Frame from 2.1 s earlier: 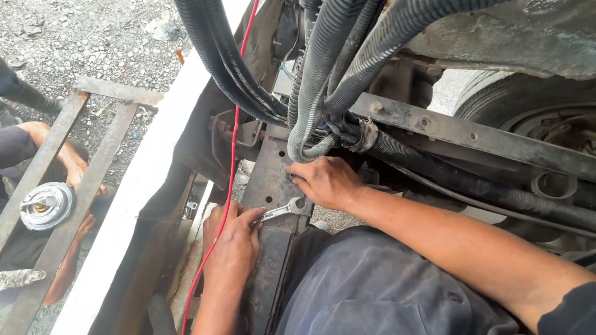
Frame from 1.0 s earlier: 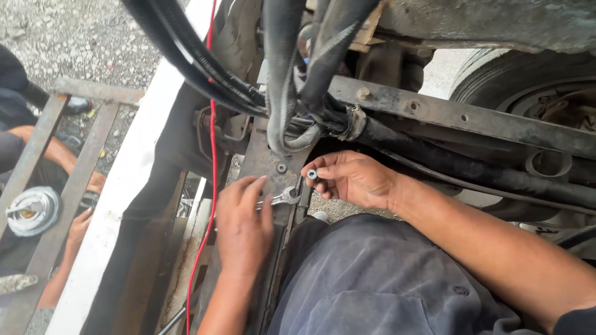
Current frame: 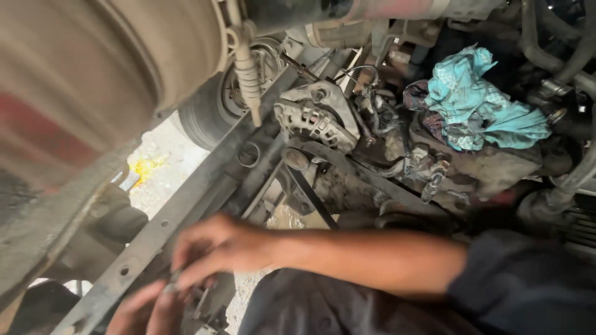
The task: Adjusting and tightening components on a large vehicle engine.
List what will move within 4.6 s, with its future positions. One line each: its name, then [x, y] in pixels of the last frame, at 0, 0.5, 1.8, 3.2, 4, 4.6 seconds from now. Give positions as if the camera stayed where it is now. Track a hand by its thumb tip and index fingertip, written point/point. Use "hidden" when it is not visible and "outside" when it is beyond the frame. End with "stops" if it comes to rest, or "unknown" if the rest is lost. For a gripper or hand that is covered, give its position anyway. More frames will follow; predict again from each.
small silver nut: [173, 278] [235, 223] [266, 219] [268, 212] hidden hidden
metal washer: [169, 289] [223, 222] hidden hidden hidden hidden
left hand: [167, 294]/[167, 286] [221, 232]/[217, 218] [259, 225]/[264, 214] [262, 221]/[269, 215] [335, 178]/[333, 176] [347, 159]/[345, 156]
right hand: [188, 280]/[187, 274] [244, 222]/[239, 217] [273, 227]/[267, 213] [277, 212]/[281, 207] [385, 163]/[381, 147] [365, 144]/[356, 127]

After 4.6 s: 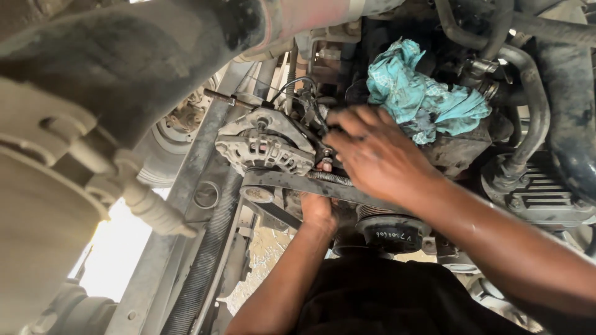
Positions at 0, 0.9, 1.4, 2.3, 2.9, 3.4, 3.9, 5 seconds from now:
left hand: [325, 166]/[322, 164] [324, 162]/[321, 161] [327, 163]/[320, 159] [333, 209]/[331, 208] [254, 157]/[249, 141] [263, 146]/[251, 128] [263, 144]/[248, 128] [252, 155]/[244, 157]
right hand: [345, 155]/[331, 140] [332, 151]/[326, 135] [331, 153]/[331, 148] [324, 162]/[322, 153] [264, 136]/[269, 126] [266, 108]/[264, 102] [272, 111]/[266, 102] [257, 129]/[261, 109]

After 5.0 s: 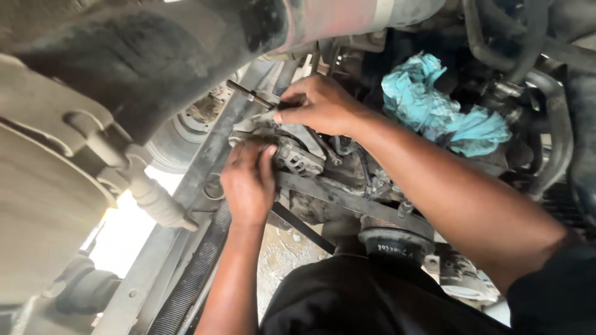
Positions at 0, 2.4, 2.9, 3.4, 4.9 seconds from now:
left hand: [273, 146]/[265, 147] outside outside unknown

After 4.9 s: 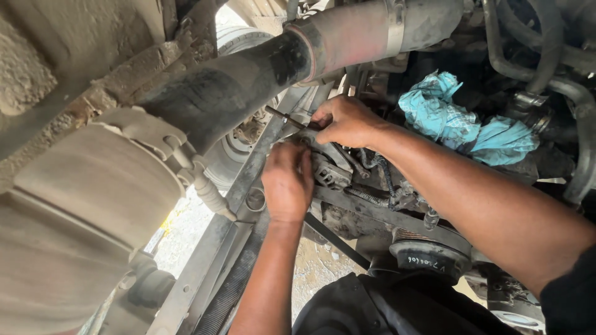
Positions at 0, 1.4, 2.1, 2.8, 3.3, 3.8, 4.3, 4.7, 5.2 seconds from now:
left hand: [308, 151]/[301, 153] [309, 147]/[299, 144] [311, 149]/[292, 142] [312, 149]/[303, 148] [305, 157]/[305, 149] [310, 150]/[302, 145] [310, 154]/[307, 143] [308, 152]/[304, 143] [308, 159]/[309, 144]

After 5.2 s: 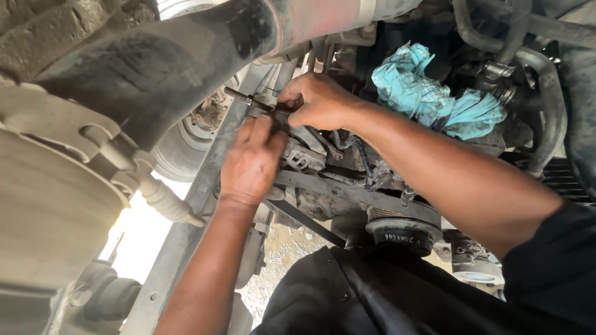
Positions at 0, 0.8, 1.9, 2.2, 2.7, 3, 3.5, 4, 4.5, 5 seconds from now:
dark hex nut: hidden [273, 127] [298, 115] stops
left hand: [278, 143]/[279, 126] [286, 136]/[267, 121] [299, 135]/[265, 95] [297, 137]/[273, 96] [292, 228]/[266, 204] [257, 328]/[240, 303] outside outside outside [340, 196]/[336, 192]
right hand: [294, 123]/[284, 104] [292, 125]/[283, 103] [343, 144]/[341, 135] [347, 140]/[343, 127] [316, 207]/[317, 184] outside outside outside outside [397, 211]/[385, 203]

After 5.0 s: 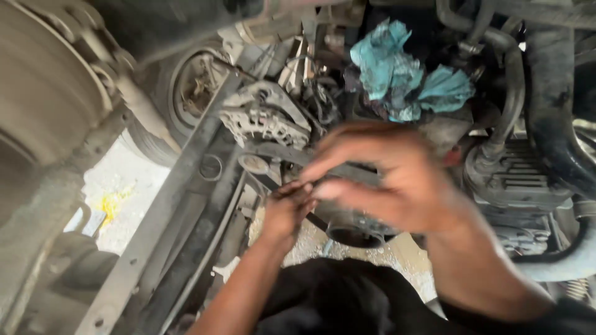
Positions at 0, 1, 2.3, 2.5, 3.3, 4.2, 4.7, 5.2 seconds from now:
left hand: [302, 185]/[299, 182] [323, 143]/[324, 140] [326, 148]/[332, 145] [323, 147]/[328, 144] [323, 147]/[329, 145] [320, 150]/[326, 147] [318, 151]/[326, 147] [316, 154]/[325, 148]
right hand: [321, 190]/[311, 182] [338, 146]/[332, 141] [332, 147]/[318, 146] [330, 148]/[323, 147] [336, 148]/[324, 141] [335, 150]/[320, 138] [338, 151]/[322, 142] [337, 148]/[326, 141]

